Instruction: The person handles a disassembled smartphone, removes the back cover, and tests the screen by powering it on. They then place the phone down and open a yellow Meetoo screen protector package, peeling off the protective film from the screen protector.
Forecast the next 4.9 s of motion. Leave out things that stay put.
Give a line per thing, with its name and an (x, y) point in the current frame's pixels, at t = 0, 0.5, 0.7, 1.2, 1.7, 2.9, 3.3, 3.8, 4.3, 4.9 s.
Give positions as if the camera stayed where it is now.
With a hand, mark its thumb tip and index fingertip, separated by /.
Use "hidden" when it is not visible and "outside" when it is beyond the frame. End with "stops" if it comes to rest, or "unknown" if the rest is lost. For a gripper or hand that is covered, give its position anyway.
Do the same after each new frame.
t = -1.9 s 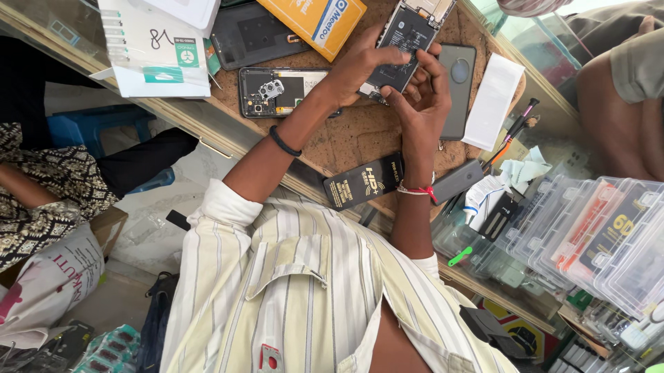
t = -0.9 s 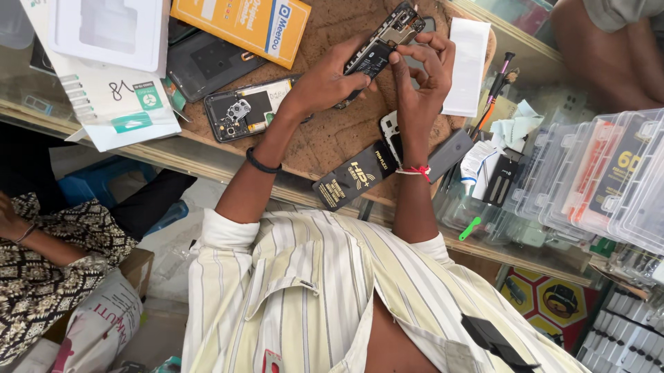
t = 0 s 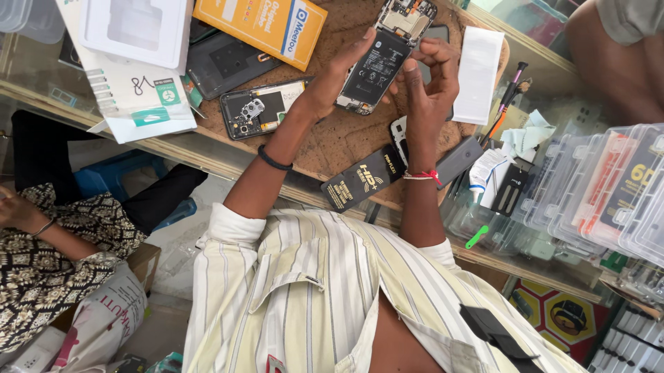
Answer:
opened smartphone frame: (386, 54) (402, 51) (398, 50) (393, 40) (374, 35) (366, 55) (358, 45) (358, 131) (352, 129) (341, 116)
black phone battery: (378, 68) (388, 67) (384, 70) (363, 80) (377, 93) (379, 119) (403, 105) (430, 34) (439, 25) (452, 12)
yellow-orange Meetoo box: (261, 23) (261, 23) (261, 23) (261, 23) (261, 23) (261, 23) (261, 23) (261, 23) (261, 23) (368, 10)
left hand: (367, 33)/(400, 54) (392, 55)/(407, 39) (385, 44)/(402, 30) (384, 35)/(406, 39) (365, 19)/(396, 26) (365, 21)/(389, 32) (338, 16)/(381, 19) (340, 116)/(364, 133) (337, 109)/(367, 125) (329, 97)/(358, 106)
right hand: (407, 60)/(419, 51) (419, 54)/(416, 61) (426, 53)/(418, 59) (414, 56)/(425, 37) (436, 53)/(422, 32) (374, 113)/(403, 77) (395, 102)/(419, 76) (412, 44)/(443, 16) unknown

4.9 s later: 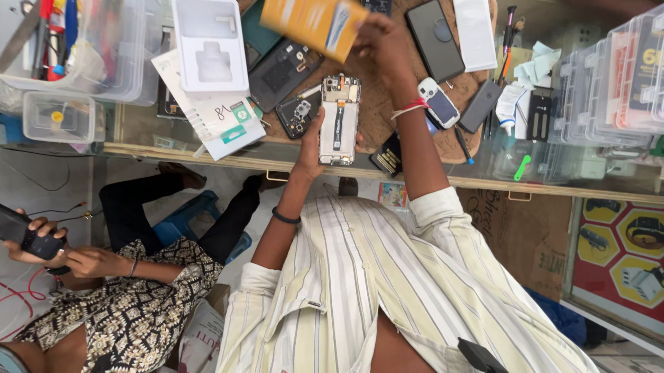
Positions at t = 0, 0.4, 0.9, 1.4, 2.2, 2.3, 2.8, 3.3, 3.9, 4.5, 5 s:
opened smartphone frame: (339, 120) (335, 123) (330, 118) (331, 117) (331, 119) (328, 116) (324, 63) (333, 64) (347, 64) (356, 95) (357, 97)
yellow-orange Meetoo box: (313, 21) (405, 42) (390, 71) (402, 70) (378, 83) (382, 83) (371, 98) (378, 88) (391, 118) (372, 79) (372, 79)
left hand: (320, 107)/(354, 103) (319, 113)/(347, 106) (315, 111)/(344, 103) (317, 109)/(342, 96) (317, 111)/(344, 100) (313, 107)/(343, 96) (301, 28)/(343, 44) unknown
right hand: (351, 18)/(351, 14) (430, 68)/(434, 52) (407, 116)/(410, 100) (414, 113)/(416, 109) (419, 118)/(420, 107) (421, 120)/(423, 109) (397, 134)/(396, 118) (407, 126)/(407, 116) (404, 128)/(411, 119) (387, 141)/(388, 133) (372, 147)/(371, 137)

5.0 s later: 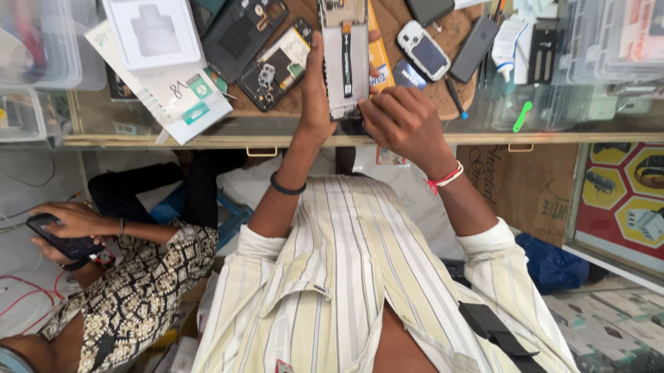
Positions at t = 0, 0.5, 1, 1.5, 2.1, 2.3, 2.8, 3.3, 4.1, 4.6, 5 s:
opened smartphone frame: (345, 57) (362, 77) (318, 55) (329, 56) (344, 58) (339, 55) (346, 49) (338, 49) (333, 45) (329, 45) (352, 58)
yellow-backed Meetoo screen with flex cable: hidden hidden hidden hidden hidden hidden hidden hidden hidden (299, 42) (325, 31)
left hand: (309, 39)/(364, 30) (340, 58)/(377, 54) (295, 39)/(336, 43) (305, 42)/(341, 39) (321, 39)/(356, 37) (319, 32)/(354, 35) (319, 24)/(362, 24) (298, 27)/(356, 16) (293, 38)/(344, 20) (289, 42)/(337, 18) (313, 60)/(343, 53)
right hand: (366, 113)/(364, 102) (376, 135)/(374, 117) (339, 120)/(337, 105) (346, 122)/(341, 105) (360, 122)/(356, 104) (352, 121)/(351, 105) (355, 95)/(357, 86) (356, 95)/(363, 82) (328, 103)/(362, 63) (324, 108)/(355, 67) (360, 50)/(371, 36)

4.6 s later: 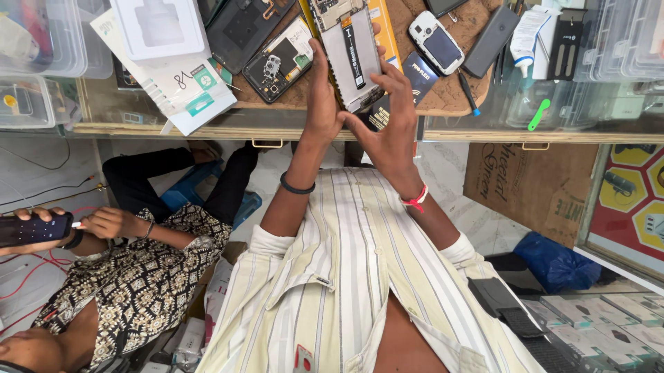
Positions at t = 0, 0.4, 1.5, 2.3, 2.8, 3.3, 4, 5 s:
opened smartphone frame: (350, 52) (373, 66) (381, 75) (352, 45) (364, 43) (370, 41) (413, 24) (361, 30)
yellow-backed Meetoo screen with flex cable: (320, 47) (346, 35) (371, 50) (318, 21) (333, 27) (331, 48) (335, 59) (292, 38)
left hand: (309, 48)/(360, 23) (333, 65)/(362, 57) (359, 75)/(382, 57) (316, 48)/(362, 25) (328, 53)/(366, 33) (322, 60)/(348, 46) (306, 56)/(347, 42) (254, 46)/(305, 12)
right hand: (340, 115)/(376, 76) (383, 60)/(395, 47) (387, 70)/(409, 67) (340, 121)/(384, 62) (351, 115)/(385, 61) (356, 107)/(390, 58) (386, 66)/(431, 22) (356, 92)/(371, 54)

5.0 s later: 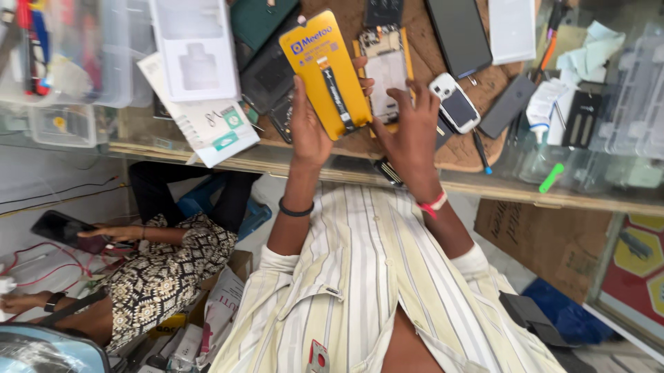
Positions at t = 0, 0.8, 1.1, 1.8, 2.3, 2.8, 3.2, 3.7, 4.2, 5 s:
opened smartphone frame: (386, 73) (388, 89) stops
yellow-backed Meetoo screen with flex cable: (326, 75) (327, 103) (325, 107) (348, 123) (351, 182) (347, 189) (350, 192) stops
left hand: (292, 79)/(339, 54) (344, 122)/(312, 75) (338, 122)/(311, 84) (369, 145)/(344, 105) (321, 142)/(339, 133) (346, 145)/(351, 144) (351, 153)/(357, 151) (356, 157)/(361, 153) (360, 161)/(364, 156) (360, 161)/(363, 157)
right hand: (376, 125)/(392, 93) (374, 108)/(370, 89) (372, 112)/(376, 91) (382, 112)/(370, 108) (367, 135)/(358, 134) (364, 151)/(376, 138) (364, 154)/(372, 151) (365, 158)/(372, 152) (368, 159)/(376, 155) (369, 161)/(378, 157)

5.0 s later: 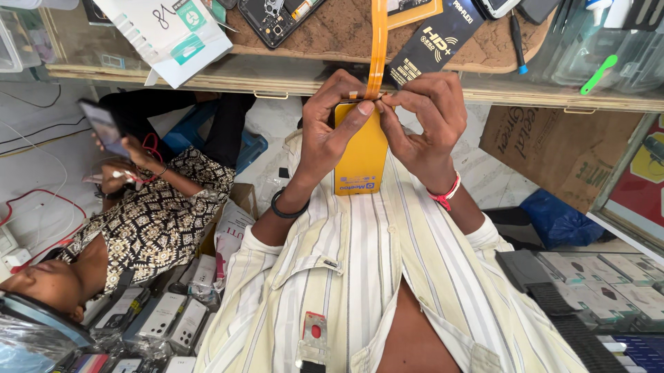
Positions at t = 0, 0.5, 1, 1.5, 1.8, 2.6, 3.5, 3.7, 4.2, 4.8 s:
yellow-backed Meetoo screen with flex cable: (360, 147) (361, 149) (366, 149) (368, 149) (368, 149) (367, 145) (368, 146) (367, 146) (365, 142) (364, 133)
left hand: (370, 106)/(373, 99) (371, 108)/(379, 97) (377, 109)/(385, 101) (378, 107)/(387, 100) (379, 109)/(387, 101) (379, 107)/(385, 97) (378, 106)/(387, 99) (378, 105)/(386, 99) (376, 101)/(383, 95) (372, 85)/(373, 79)
right hand: (381, 104)/(392, 99) (382, 107)/(393, 103) (387, 108)/(402, 107) (389, 108)/(399, 106) (387, 108)/(401, 106) (389, 106)/(402, 99) (389, 104)/(402, 104) (387, 104)/(400, 106) (389, 102)/(401, 90) (392, 85)/(399, 77)

